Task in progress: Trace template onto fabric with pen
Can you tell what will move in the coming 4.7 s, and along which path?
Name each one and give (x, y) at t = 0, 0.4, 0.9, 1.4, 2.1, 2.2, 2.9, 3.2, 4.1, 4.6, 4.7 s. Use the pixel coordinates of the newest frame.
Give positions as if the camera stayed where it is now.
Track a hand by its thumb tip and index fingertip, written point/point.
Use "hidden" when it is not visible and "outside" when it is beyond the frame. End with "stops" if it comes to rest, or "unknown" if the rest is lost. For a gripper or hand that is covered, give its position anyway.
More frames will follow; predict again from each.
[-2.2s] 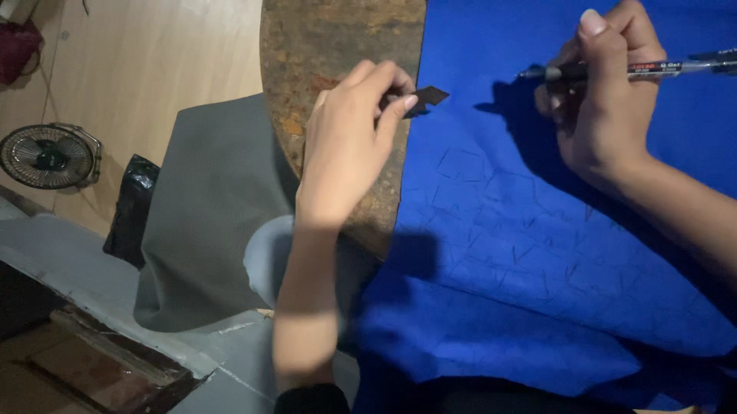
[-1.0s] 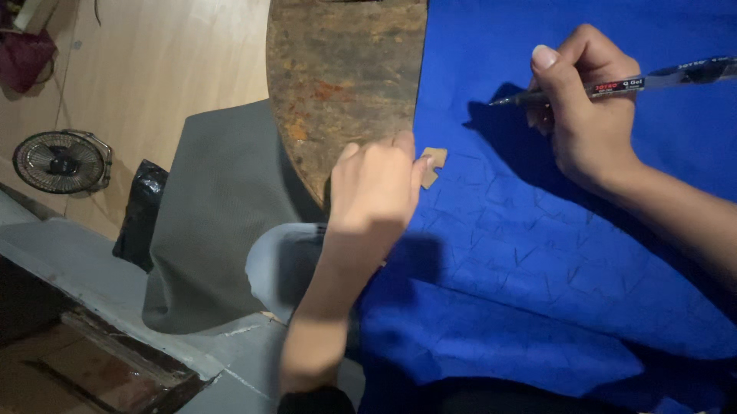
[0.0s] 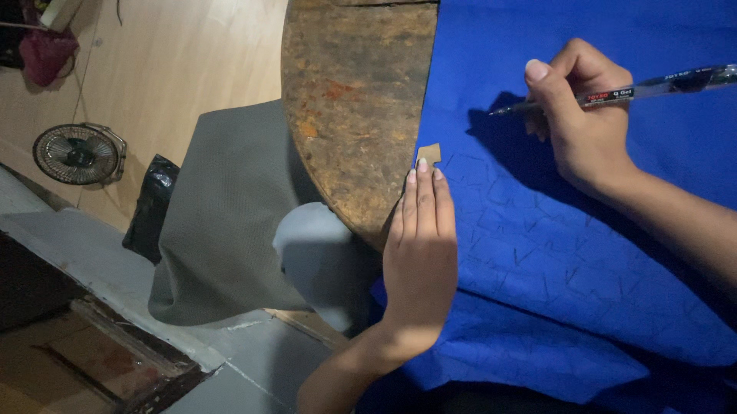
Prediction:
black gel pen: (614, 94) (612, 93) (611, 92) (611, 94) (490, 108) (489, 110) (491, 103) (494, 102) (514, 135) stops
left hand: (445, 220)/(436, 172) (420, 209)/(434, 166) (403, 190)/(430, 161) (404, 190)/(427, 162) (408, 202)/(425, 165) (405, 196)/(426, 169) (403, 202)/(425, 165) (409, 202)/(425, 165) (407, 182)/(429, 166) (396, 183)/(424, 160) (396, 180)/(425, 161)
right hand: (532, 62)/(549, 98) (527, 62)/(545, 97) (528, 61)/(548, 97) (527, 63)/(545, 98) (418, 119)/(463, 133) (419, 123)/(464, 134) (428, 121)/(467, 130) (430, 124)/(469, 130) (429, 141)/(471, 151) (429, 150)/(474, 157) (428, 159)/(478, 160)

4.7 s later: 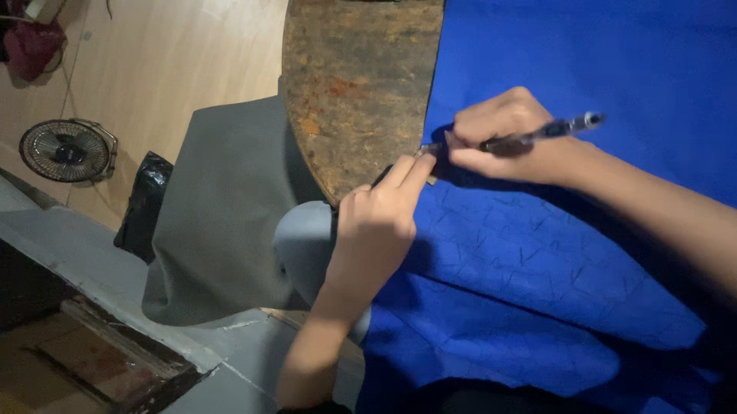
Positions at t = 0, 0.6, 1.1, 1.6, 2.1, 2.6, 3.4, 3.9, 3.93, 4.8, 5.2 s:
black gel pen: (522, 138) (523, 130) (521, 134) (513, 153) (514, 151) (522, 139) (518, 139) (511, 167) (510, 168) (529, 139) (488, 177)
left hand: (403, 178)/(433, 159) (419, 172)/(424, 169) (421, 169)/(423, 166) (428, 175)/(422, 165) (429, 176)/(423, 166) (429, 177)/(422, 165) (434, 175)/(422, 160) (415, 171)/(427, 157) (416, 171)/(425, 158) (417, 170)/(416, 166) (399, 166)/(409, 160)
right hand: (436, 157)/(486, 159) (442, 140)/(487, 152) (443, 142)/(488, 156) (433, 155)/(490, 160) (435, 157)/(482, 164) (441, 151)/(481, 162) (439, 139)/(482, 155) (434, 173)/(469, 187) (432, 176)/(469, 188) (448, 140)/(494, 159) (407, 177)/(454, 190)

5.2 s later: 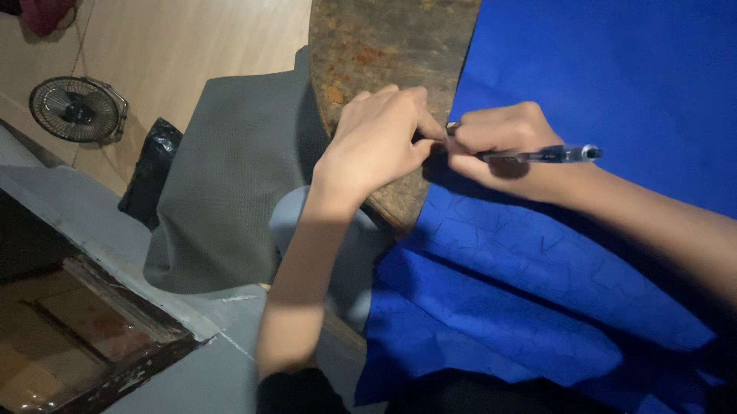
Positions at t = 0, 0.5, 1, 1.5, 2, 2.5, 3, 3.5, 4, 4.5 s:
small brown cardboard template: (447, 137) (447, 139) (447, 140) (447, 142) (449, 140) (458, 96) (510, 95) (525, 119) (505, 114) (479, 124)
black gel pen: (524, 155) (521, 154) (524, 154) (532, 151) (535, 161) (635, 60) (677, 106) (721, 153) (701, 173) (696, 178)
left hand: (424, 143)/(435, 138) (410, 129)/(429, 138) (428, 146)/(443, 146) (455, 147)/(440, 142) (446, 146)/(441, 143) (458, 128)/(459, 108) (490, 97)/(509, 78) (460, 112)/(524, 95) (528, 182)/(514, 117) (506, 181)/(476, 125)
right hand: (437, 150)/(485, 168) (433, 151)/(484, 164) (444, 148)/(480, 163) (451, 155)/(494, 169) (449, 153)/(492, 168) (565, 18)/(588, 50) (532, 86)/(536, 106) (618, 144)/(615, 126) (618, 150)/(603, 142) (614, 154)/(603, 147)

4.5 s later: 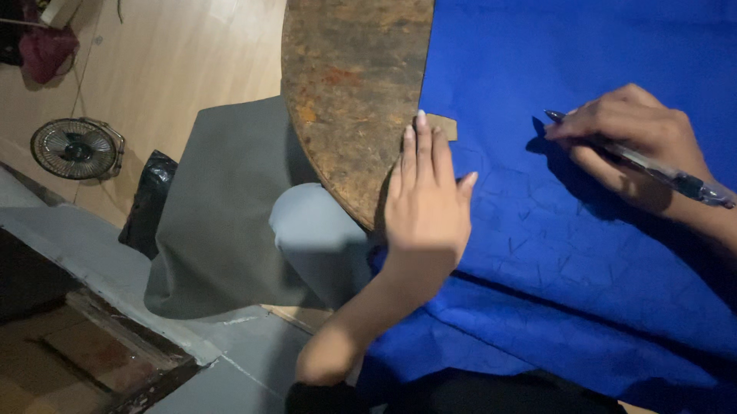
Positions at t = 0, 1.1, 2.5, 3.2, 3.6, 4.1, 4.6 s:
black gel pen: (637, 159) (626, 157) (593, 58) (556, 80) (538, 98) (497, 114) (490, 120)
left hand: (472, 178)/(437, 128) (495, 176)/(444, 127) (433, 121)/(425, 113) (435, 124)/(422, 86) (432, 122)/(418, 84) (426, 115)/(417, 87) (415, 111)/(418, 90)
right hand: (563, 144)/(553, 138) (561, 144)/(553, 142) (534, 41)/(524, 40) (481, 43)/(487, 71) (446, 84)/(469, 74) (418, 119)/(454, 131) (412, 122)/(451, 131)

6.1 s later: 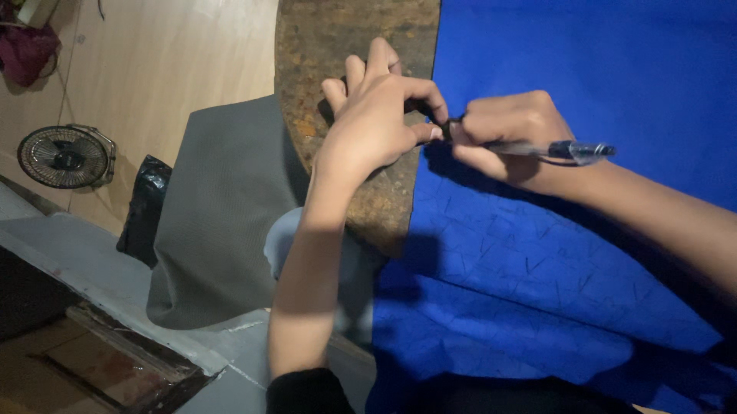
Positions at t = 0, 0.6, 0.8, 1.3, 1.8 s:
black gel pen: (530, 148) (537, 146) (536, 148) (545, 132) (580, 101)
left hand: (442, 129)/(444, 124) (445, 131)/(447, 124) (443, 130)/(447, 130) (442, 126)/(448, 130) (429, 120)/(445, 131)
right hand: (449, 146)/(481, 151) (452, 134)/(500, 149) (459, 133)/(493, 150) (459, 132)/(503, 147) (488, 108)/(537, 125)

